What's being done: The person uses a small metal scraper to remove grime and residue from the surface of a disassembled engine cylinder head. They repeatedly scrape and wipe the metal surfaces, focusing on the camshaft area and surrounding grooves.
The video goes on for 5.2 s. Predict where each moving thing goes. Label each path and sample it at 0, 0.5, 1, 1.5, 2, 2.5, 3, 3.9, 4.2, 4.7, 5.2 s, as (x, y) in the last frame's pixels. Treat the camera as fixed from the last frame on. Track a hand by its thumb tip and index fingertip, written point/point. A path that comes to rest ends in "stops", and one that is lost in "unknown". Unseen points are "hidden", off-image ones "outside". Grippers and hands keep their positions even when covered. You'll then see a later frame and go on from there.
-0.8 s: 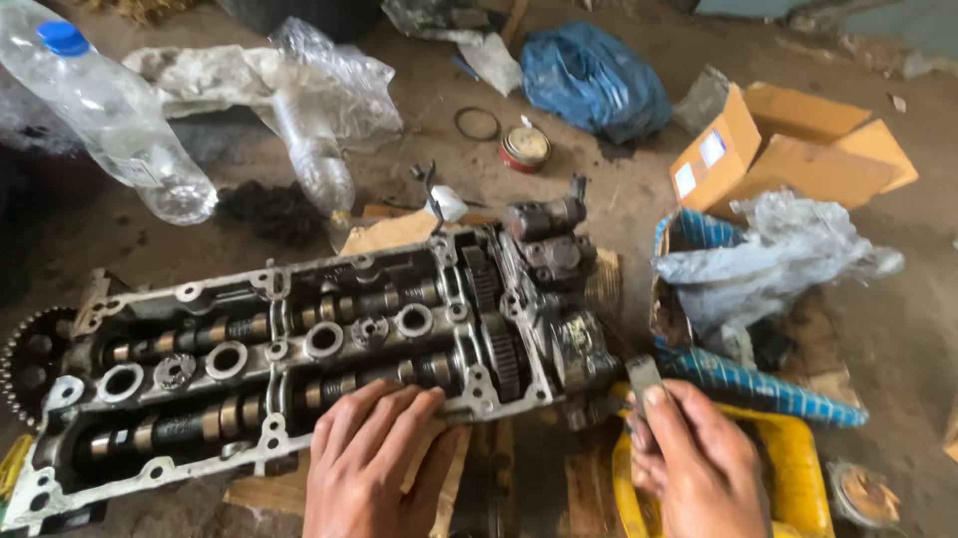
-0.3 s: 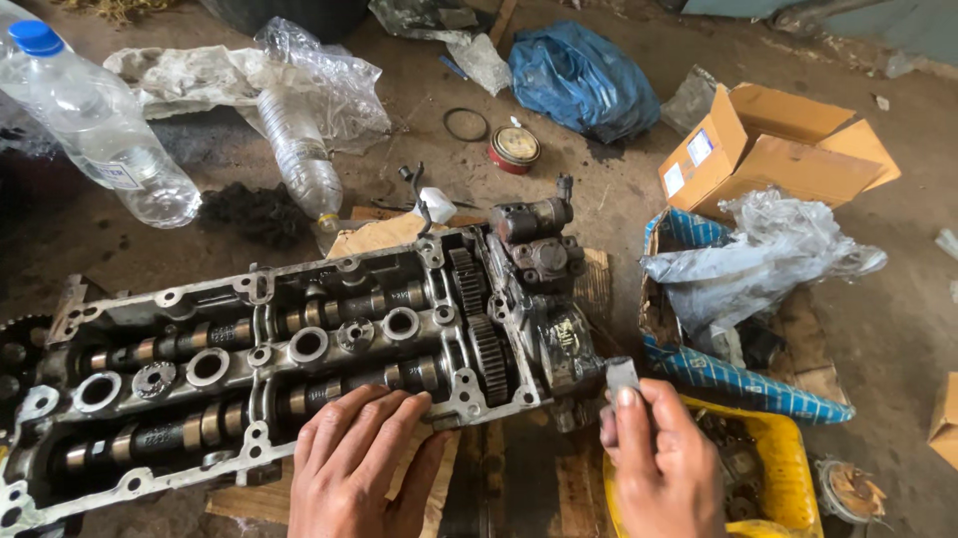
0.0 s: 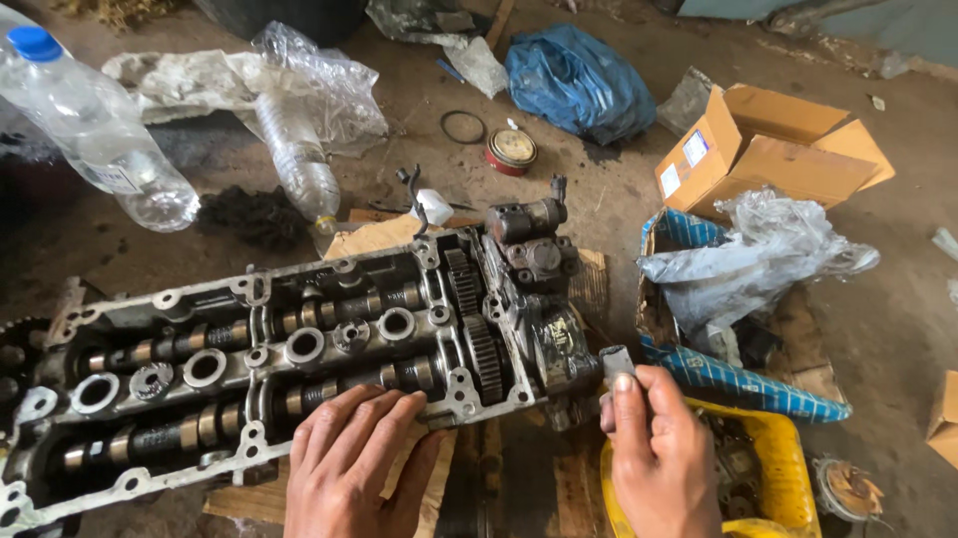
small metal scraper: (617, 366) (611, 360) (626, 377) (611, 366) (612, 373) (615, 357) (632, 351) (598, 348) (595, 358) (597, 357) hidden
right hand: (622, 386)/(610, 391) (613, 381)/(610, 379) (628, 392)/(611, 395) (621, 378)/(605, 394) (610, 392)/(608, 392) (616, 384)/(615, 377) (641, 380)/(638, 345) (621, 358)/(613, 346) (610, 354)/(606, 347) (604, 355)/(603, 352) (586, 360)/(591, 354)

